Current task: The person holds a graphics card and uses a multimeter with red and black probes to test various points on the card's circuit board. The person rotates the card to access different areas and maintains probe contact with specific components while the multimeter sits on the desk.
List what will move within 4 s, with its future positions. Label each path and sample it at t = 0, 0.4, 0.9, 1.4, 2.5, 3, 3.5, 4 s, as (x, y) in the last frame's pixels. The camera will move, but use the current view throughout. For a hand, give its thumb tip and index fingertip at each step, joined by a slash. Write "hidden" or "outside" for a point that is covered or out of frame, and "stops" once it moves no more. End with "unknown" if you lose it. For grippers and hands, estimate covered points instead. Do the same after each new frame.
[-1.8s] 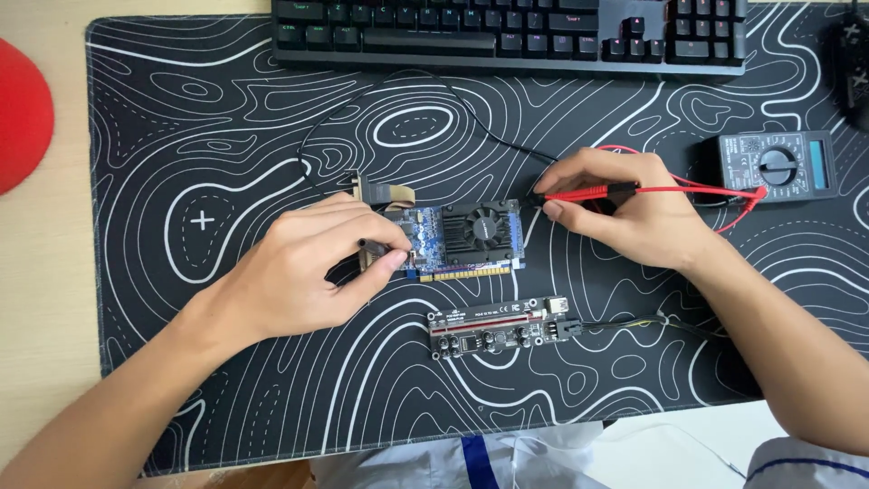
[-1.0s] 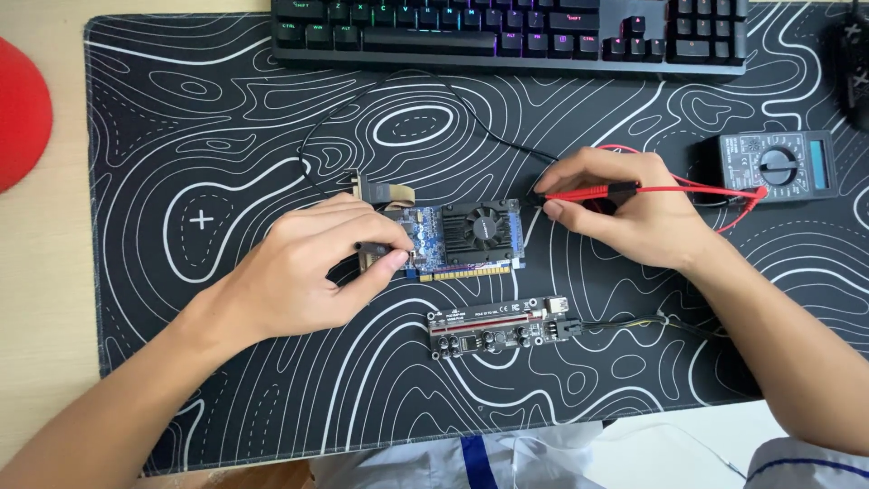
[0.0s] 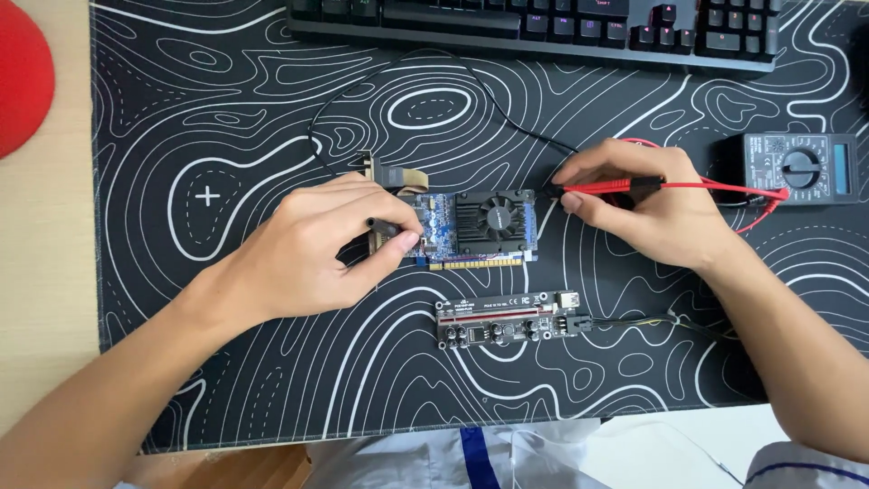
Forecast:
black multimeter probe: (387, 228) (388, 228) (388, 230) (383, 227) (384, 239) (382, 235) (396, 250) (397, 248)
left hand: (415, 238)/(418, 236) (417, 240)/(417, 235) (414, 238)/(415, 238) (412, 237)/(410, 234) (408, 248)/(408, 251) (410, 247)/(414, 245) (425, 263)/(434, 254) (427, 259)/(436, 249)

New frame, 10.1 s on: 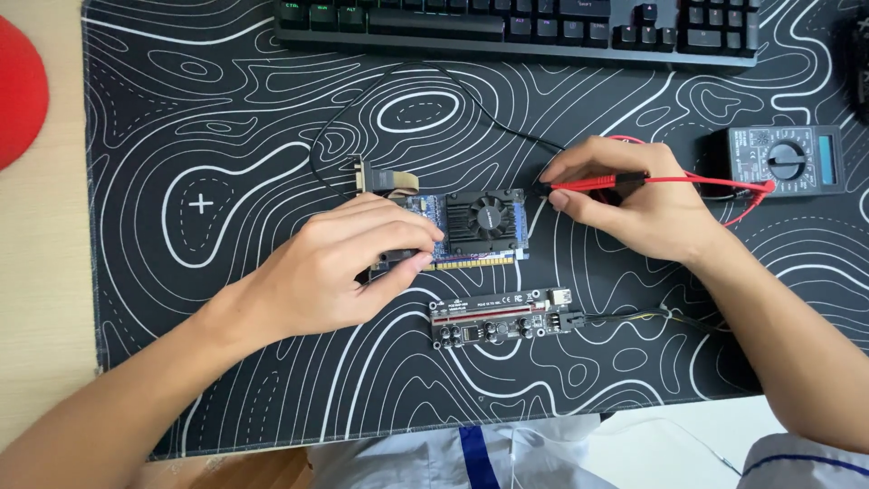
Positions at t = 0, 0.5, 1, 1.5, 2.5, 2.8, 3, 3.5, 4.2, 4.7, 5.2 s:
black multimeter probe: (398, 255) (396, 255) (394, 245) (394, 243) (394, 239) (395, 241) (388, 239) (365, 257) (382, 234) (381, 109) (385, 117)
red multimeter probe: (593, 183) (593, 184) (593, 183) (592, 183) (593, 185) (593, 184) (595, 187) (595, 198) (612, 173) (622, 153) (628, 145)
blue graphics card with black fan: (448, 227) (448, 227) (448, 227) (448, 227) (448, 227) (448, 227) (448, 227) (448, 227) (470, 190) (476, 145) (484, 164)
left hand: (430, 264)/(437, 252) (428, 262)/(434, 252) (427, 251)/(433, 237) (426, 247)/(434, 233) (426, 243)/(433, 228) (427, 244)/(434, 230) (423, 238)/(430, 226) (406, 240)/(412, 232) (425, 231)/(445, 216) (418, 103)/(436, 100) (415, 122)/(431, 95)
right hand: (553, 199)/(548, 187) (553, 199)/(548, 186) (552, 198)/(548, 188) (553, 198)/(548, 187) (552, 199)/(547, 188) (553, 198)/(548, 188) (554, 201)/(548, 188) (555, 206)/(550, 191) (583, 193)/(567, 181) (585, 167)/(576, 151) (591, 156)/(582, 143)

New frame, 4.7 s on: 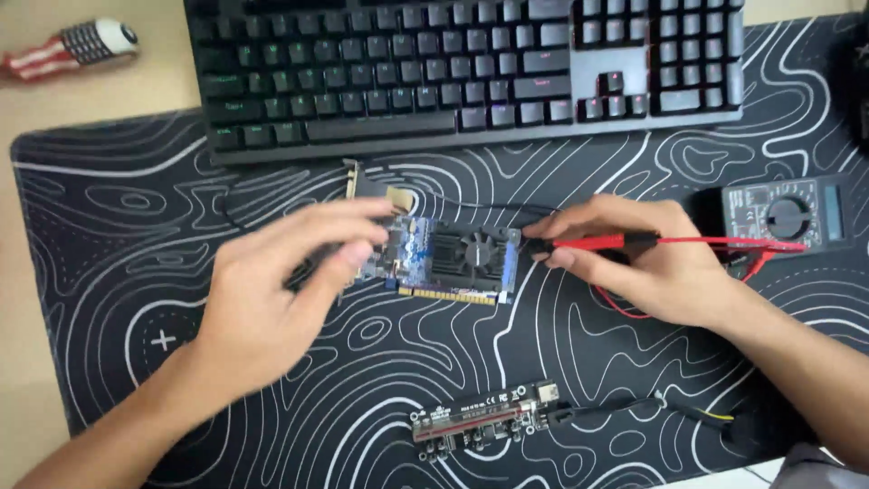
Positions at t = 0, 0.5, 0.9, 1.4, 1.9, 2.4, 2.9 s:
black multimeter probe: (320, 255) (323, 273) (342, 247) (368, 258) (381, 266) (396, 279) (394, 291)
red multimeter probe: (596, 242) (604, 229) (680, 184) (604, 228) stops
blue graphics card with black fan: (434, 255) (445, 279) stops
gray digital multimeter: (786, 217) (786, 217) (816, 183) (780, 188) stops
left hand: (360, 242)/(382, 229) (355, 273)/(372, 236) (383, 252)/(389, 218) (401, 266)/(397, 247) (416, 275)/(411, 260) (428, 288)/(423, 271) (428, 304)/(425, 289)
right hand: (558, 258)/(547, 238) (564, 242)/(554, 225) (623, 197)/(619, 177) (562, 242)/(555, 224) stops

